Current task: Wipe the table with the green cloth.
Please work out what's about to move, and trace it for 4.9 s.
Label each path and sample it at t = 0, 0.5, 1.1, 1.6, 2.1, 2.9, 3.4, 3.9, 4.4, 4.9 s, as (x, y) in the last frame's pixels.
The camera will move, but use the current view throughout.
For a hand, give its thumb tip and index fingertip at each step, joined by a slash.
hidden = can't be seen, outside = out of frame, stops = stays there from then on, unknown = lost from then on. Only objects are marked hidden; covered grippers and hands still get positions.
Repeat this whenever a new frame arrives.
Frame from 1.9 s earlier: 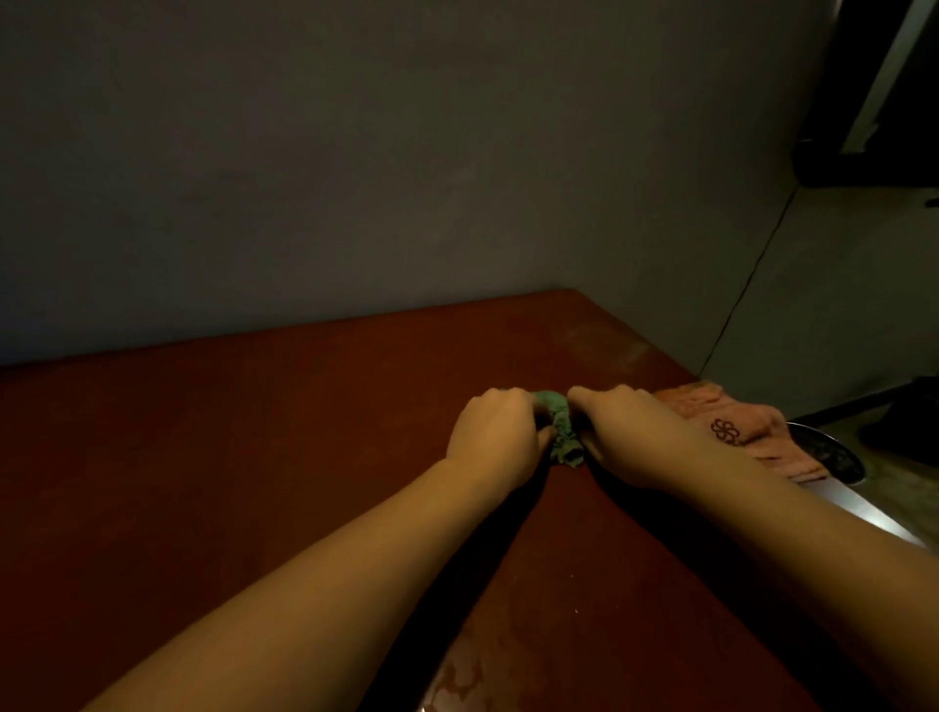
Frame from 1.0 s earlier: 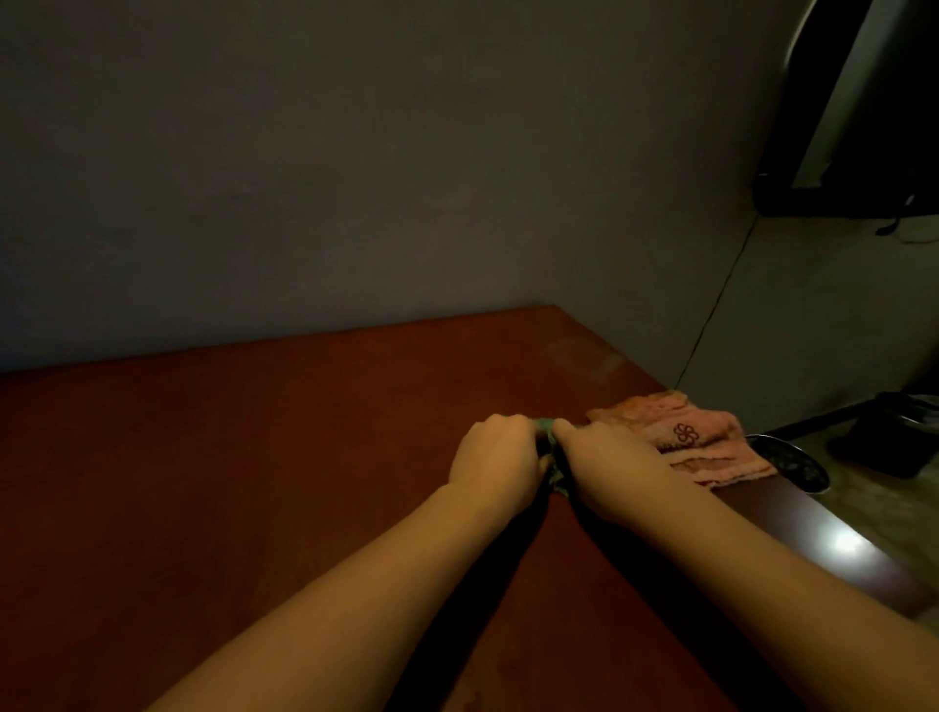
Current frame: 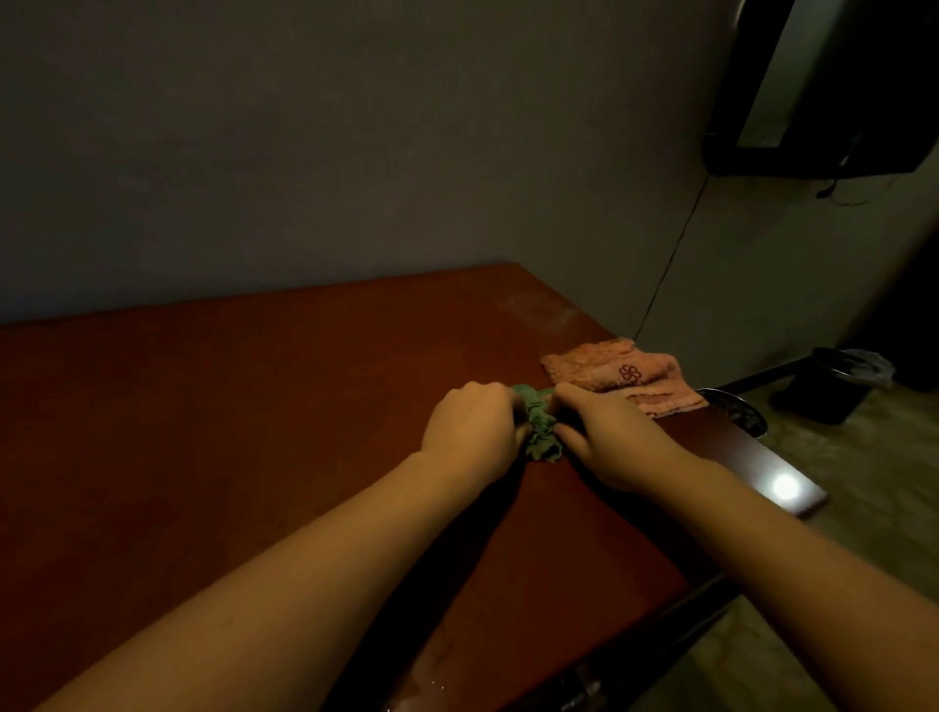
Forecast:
green cloth: (538, 421) (558, 435) (576, 473) (588, 485) (603, 509) (637, 544) (661, 548) (667, 503) (672, 476) (679, 463)
left hand: (531, 422)/(524, 417) (550, 438)/(542, 433) (573, 472)/(563, 471) (586, 487)/(574, 476) (597, 503)/(585, 497) (632, 547)/(617, 543) (660, 550)/(639, 546) (660, 501)/(642, 508) (666, 475)/(650, 474) (674, 461)/(660, 455)
right hand: (550, 427)/(555, 418) (568, 444)/(575, 435) (594, 488)/(602, 477) (609, 501)/(615, 490) (618, 524)/(630, 514) (656, 563)/(669, 553) (682, 565)/(689, 555) (680, 518)/(687, 503) (684, 489)/(690, 474) (690, 476)/(700, 462)

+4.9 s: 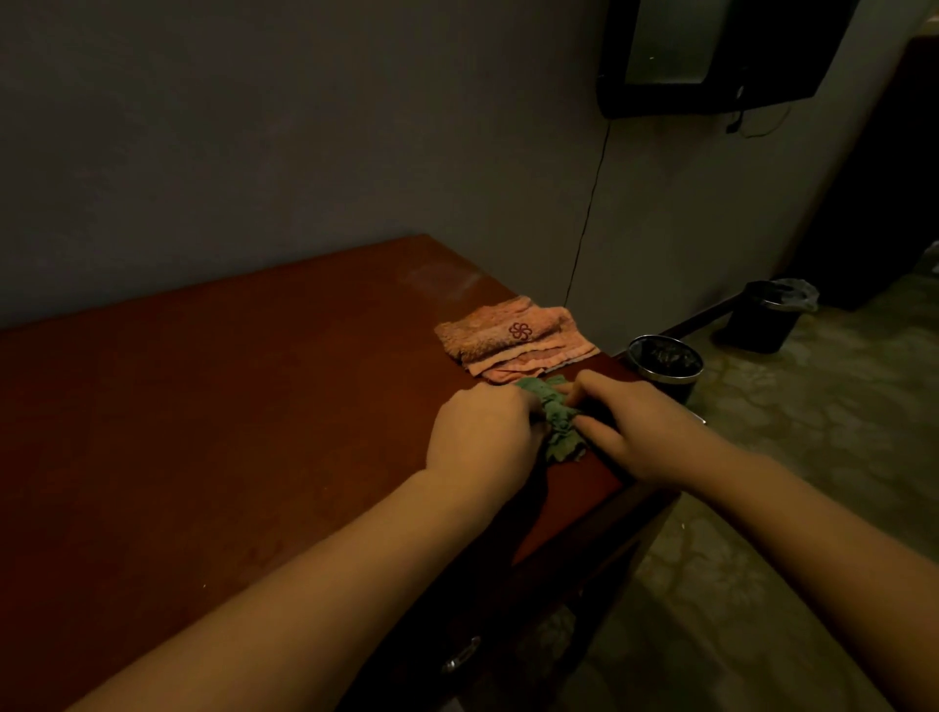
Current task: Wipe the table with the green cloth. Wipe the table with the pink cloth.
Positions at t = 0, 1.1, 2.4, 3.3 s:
green cloth: (555, 414) (615, 401) (516, 449) (361, 344)
left hand: (548, 413)/(540, 409) (602, 398)/(595, 398) (505, 455)/(501, 442) (363, 365)/(369, 341)
right hand: (567, 425)/(570, 411) (624, 410)/(628, 398) (530, 459)/(530, 446) (384, 350)/(373, 347)

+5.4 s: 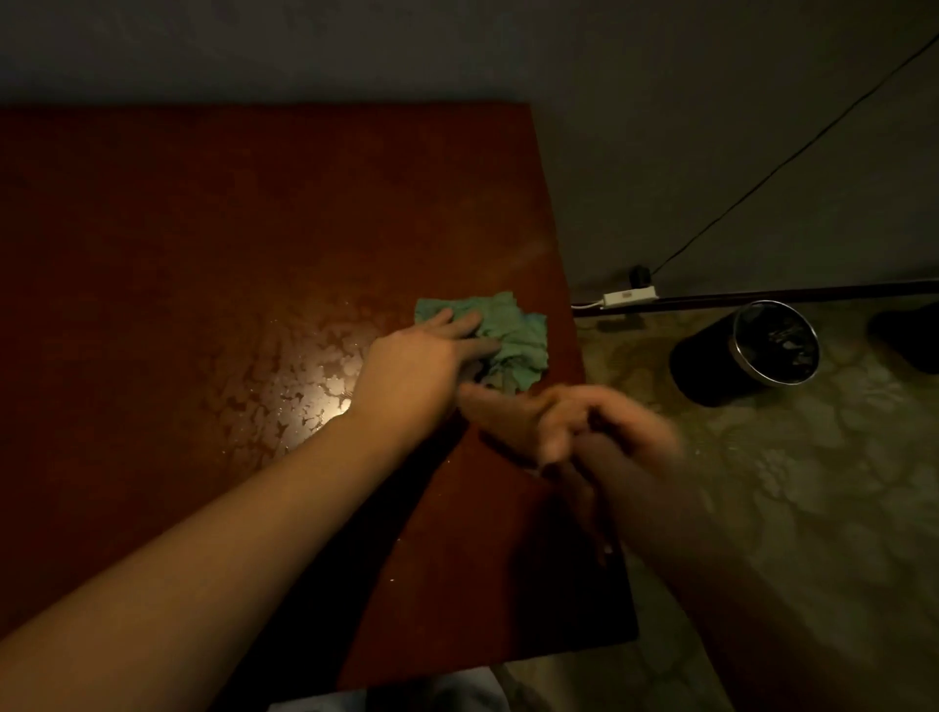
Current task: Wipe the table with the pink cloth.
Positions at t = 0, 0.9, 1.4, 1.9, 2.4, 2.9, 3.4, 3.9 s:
green cloth: (491, 338) (504, 318) (506, 278) (505, 247) (472, 245) (506, 216) (459, 169) (469, 113)
pink cloth with flower: (565, 433) (495, 466) (495, 466) (495, 466) (495, 466) (495, 466) hidden hidden
left hand: (487, 354)/(505, 336) (489, 341)/(487, 316) (474, 312)/(489, 280) (473, 287)/(490, 252) (450, 288)/(460, 252) (478, 241)/(492, 220) (439, 184)/(449, 163) (457, 120)/(463, 112)
right hand: (566, 422)/(552, 426) (527, 355)/(522, 323) (538, 305)/(528, 290) (527, 277)/(522, 260) (500, 273)/(490, 258) (532, 246)/(525, 231) (488, 188)/(482, 173) (497, 129)/(490, 112)

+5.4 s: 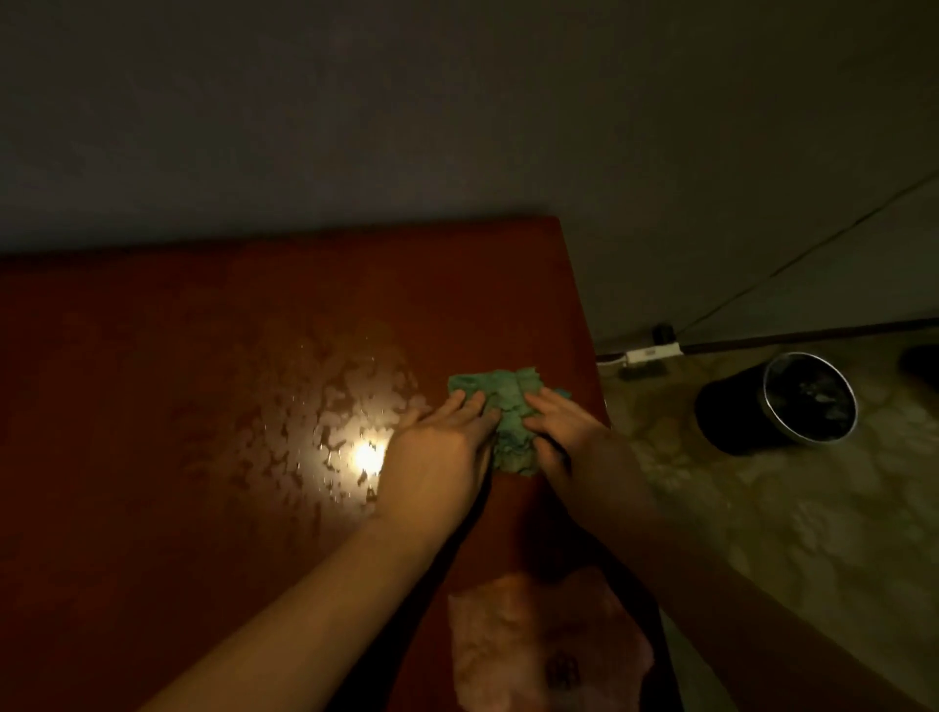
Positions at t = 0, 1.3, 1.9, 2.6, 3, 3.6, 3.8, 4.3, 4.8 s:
green cloth: (506, 414) (556, 463) (556, 463) (556, 463) hidden hidden hidden hidden hidden
pink cloth with flower: hidden (507, 693) outside outside outside outside outside outside outside
left hand: (488, 440)/(494, 418) (459, 688)/(453, 686) outside outside outside outside outside outside outside
right hand: (538, 442)/(522, 424) (561, 668)/(530, 619) outside/(97, 691) outside outside outside outside outside outside

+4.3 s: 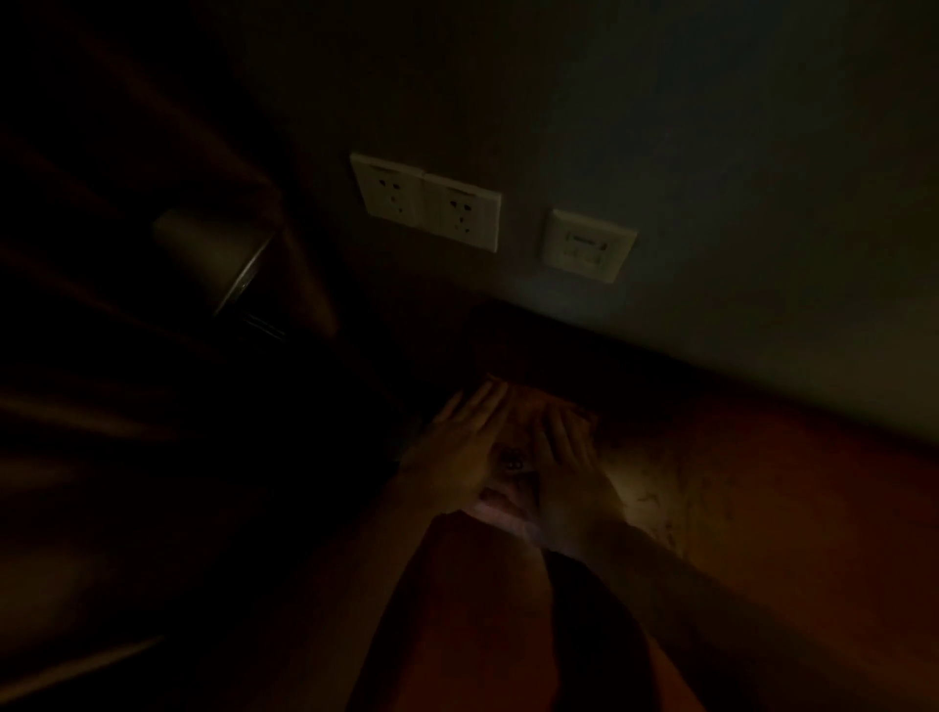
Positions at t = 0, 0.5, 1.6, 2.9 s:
pink cloth with flower: (516, 455) (512, 368) (496, 404) (488, 472)
left hand: (501, 452)/(506, 395) (499, 358)/(495, 313) (487, 415)/(470, 358) (490, 482)/(462, 415)
right hand: (491, 496)/(536, 417) (493, 401)/(528, 326) (470, 451)/(504, 383) (457, 536)/(497, 439)

